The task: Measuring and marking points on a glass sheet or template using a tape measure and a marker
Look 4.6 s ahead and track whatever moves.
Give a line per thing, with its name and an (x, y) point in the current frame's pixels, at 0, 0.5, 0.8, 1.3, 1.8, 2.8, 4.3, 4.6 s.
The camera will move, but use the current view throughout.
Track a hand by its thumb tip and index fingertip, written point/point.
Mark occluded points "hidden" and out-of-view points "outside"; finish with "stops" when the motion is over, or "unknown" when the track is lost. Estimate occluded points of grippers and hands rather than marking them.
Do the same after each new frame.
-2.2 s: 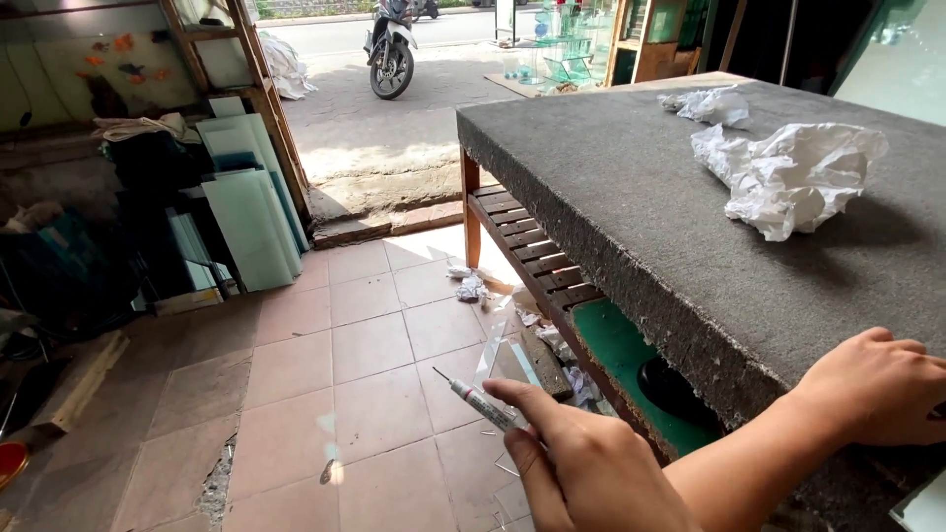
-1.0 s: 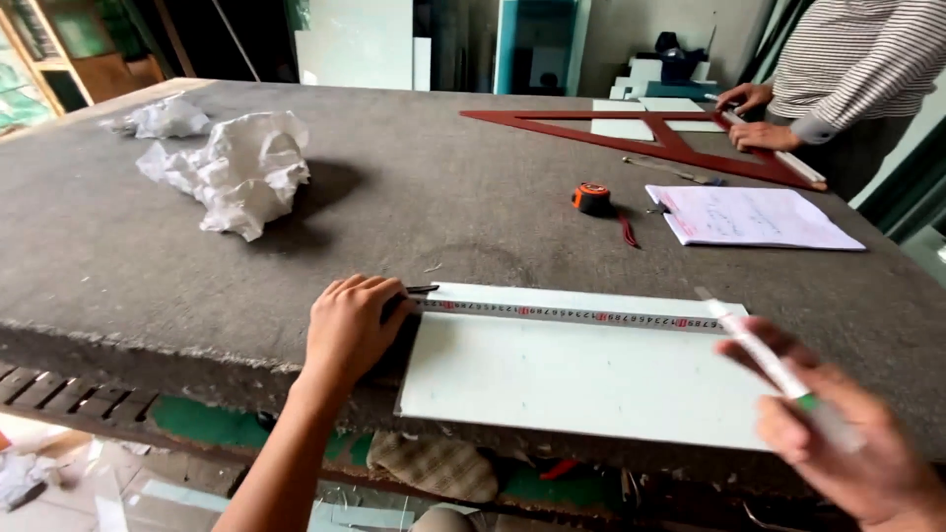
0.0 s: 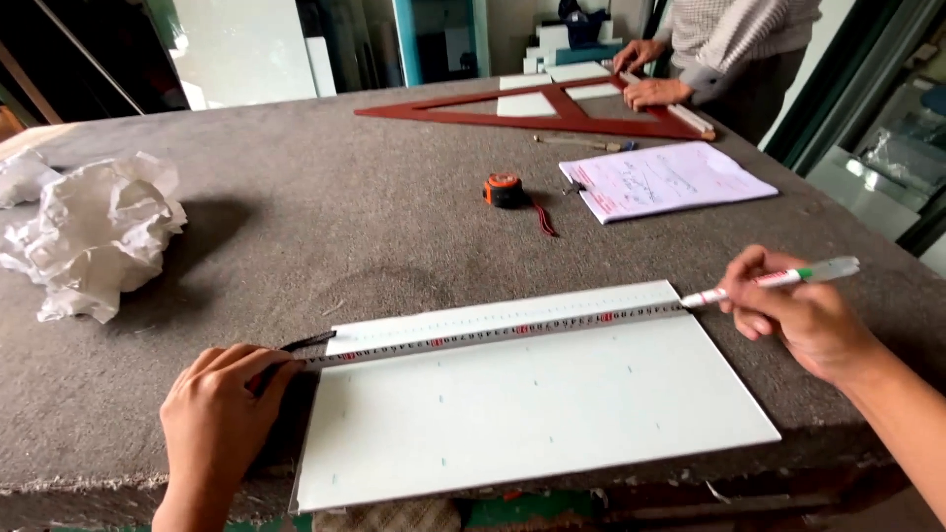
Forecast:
white marker pen with green band: (769, 282) (704, 300) (703, 301) (700, 303) (700, 303) (704, 295) (616, 315) (614, 316)
tape measure with extended blade and black strap: (480, 335) (465, 342) stops
right hand: (727, 292)/(730, 297) (669, 308)/(677, 316) (664, 307)/(675, 317) (662, 307)/(672, 318) (662, 308)/(672, 319) (670, 299)/(674, 308) (589, 318)/(595, 328) (587, 319)/(594, 330)

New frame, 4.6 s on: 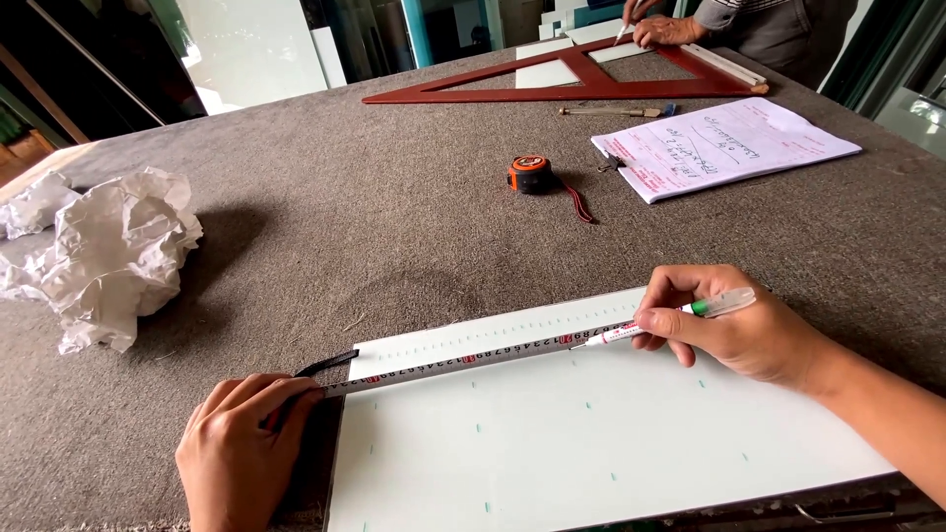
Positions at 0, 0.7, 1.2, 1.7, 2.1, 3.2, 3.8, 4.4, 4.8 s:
white marker pen with green band: (671, 318) hidden hidden hidden (647, 308) (638, 299) (921, 233) outside outside
tape measure with extended blade and black strap: (495, 353) (451, 358) (443, 360) (457, 355) (501, 351) (500, 353) (521, 354) (499, 325) (501, 338)
left hand: (311, 389)/(313, 387) (333, 379)/(329, 376) (344, 379)/(344, 374) (336, 381)/(335, 379) (324, 390)/(324, 385) (330, 390)/(327, 387) (319, 391)/(320, 389) (309, 380)/(308, 377) (307, 380)/(310, 377)

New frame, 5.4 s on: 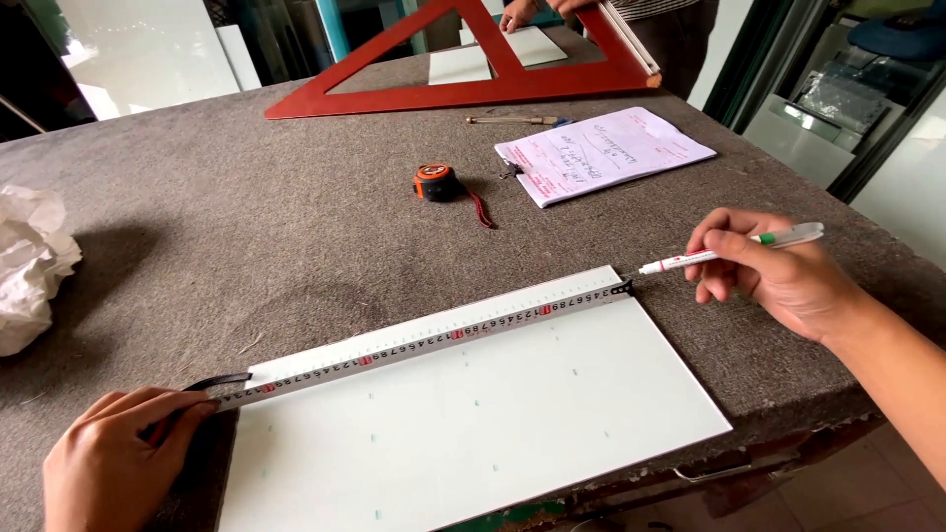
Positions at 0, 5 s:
white marker pen with green band: (730, 250) (709, 261)
right hand: (706, 241)/(696, 257) (665, 269)/(680, 275)

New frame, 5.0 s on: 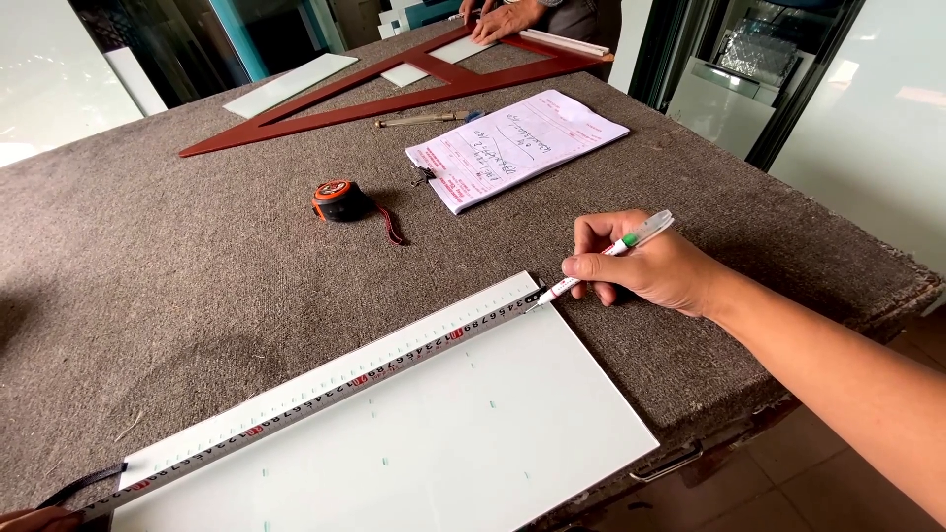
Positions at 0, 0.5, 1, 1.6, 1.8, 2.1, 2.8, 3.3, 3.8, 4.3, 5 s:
tape measure with extended blade and black strap: hidden hidden (313, 406) (318, 406) (318, 406) (319, 406) (319, 405) (320, 405) (324, 402) (325, 402) (330, 394)
right hand: (563, 270)/(581, 274) (566, 272)/(583, 276) (576, 262)/(583, 270) (576, 271)/(580, 287) (576, 271)/(580, 287) (577, 270)/(579, 287) (576, 269)/(578, 283) (571, 276)/(567, 292) (570, 275)/(568, 291) (572, 273)/(570, 289) (571, 266)/(577, 275)

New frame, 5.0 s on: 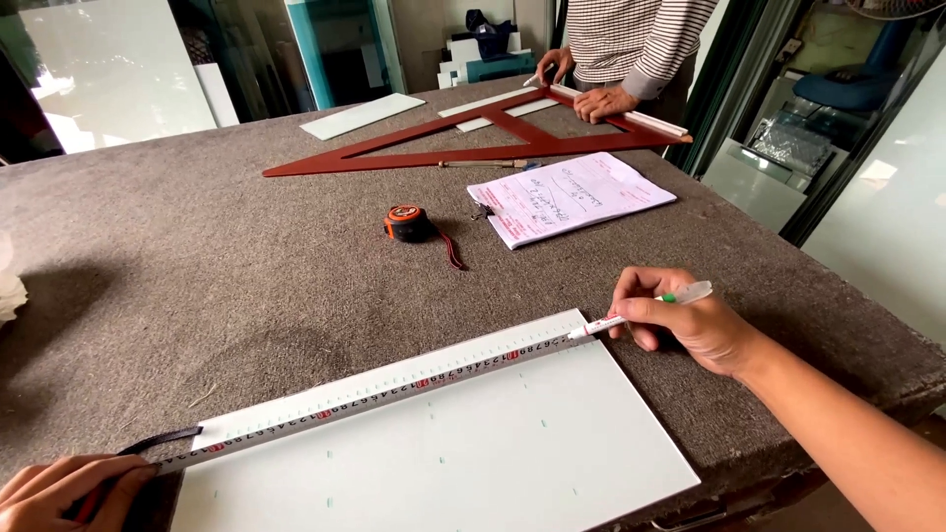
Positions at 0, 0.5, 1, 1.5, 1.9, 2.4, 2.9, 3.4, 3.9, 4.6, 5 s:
white marker pen with green band: (640, 312) (634, 316) (632, 318) (632, 319) (631, 319) (623, 327) (623, 323) (622, 323) (623, 322) (614, 329) (614, 329)
right hand: (617, 311)/(621, 320) (609, 316)/(622, 327) (607, 316)/(618, 327) (607, 317)/(620, 328) (606, 318)/(619, 328) (601, 330)/(605, 337) (600, 324)/(608, 333) (599, 324)/(608, 332) (601, 321)/(609, 331) (595, 334)/(597, 337) (594, 333)/(598, 338)

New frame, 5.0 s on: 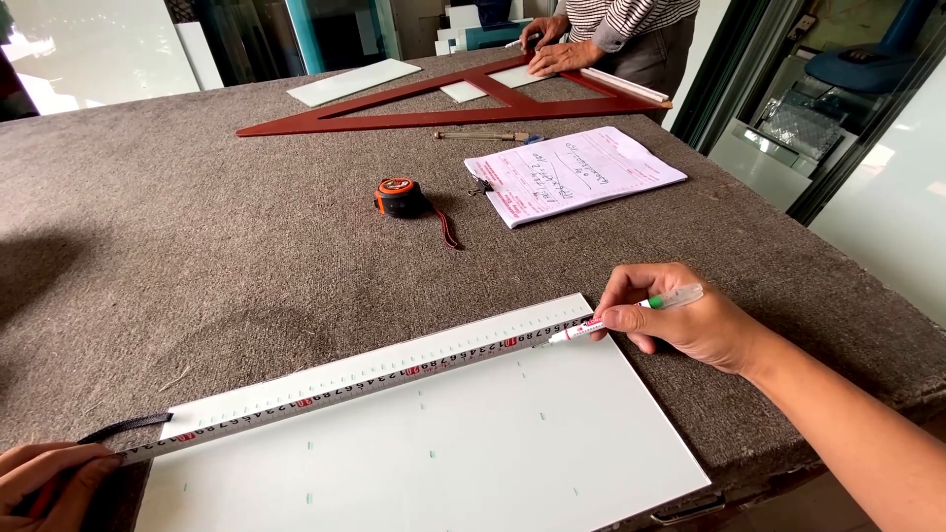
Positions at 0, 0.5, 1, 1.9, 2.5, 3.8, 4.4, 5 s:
white marker pen with green band: (625, 315) (630, 310) (618, 317) (618, 321) (614, 321) (609, 325) (637, 295) (609, 314)
right hand: (603, 319)/(608, 324) (609, 311)/(612, 317) (613, 307)/(600, 324) (608, 313)/(598, 329) (608, 318)/(596, 328) (604, 322)/(592, 331) (640, 301)/(625, 297) (583, 319)/(583, 329)

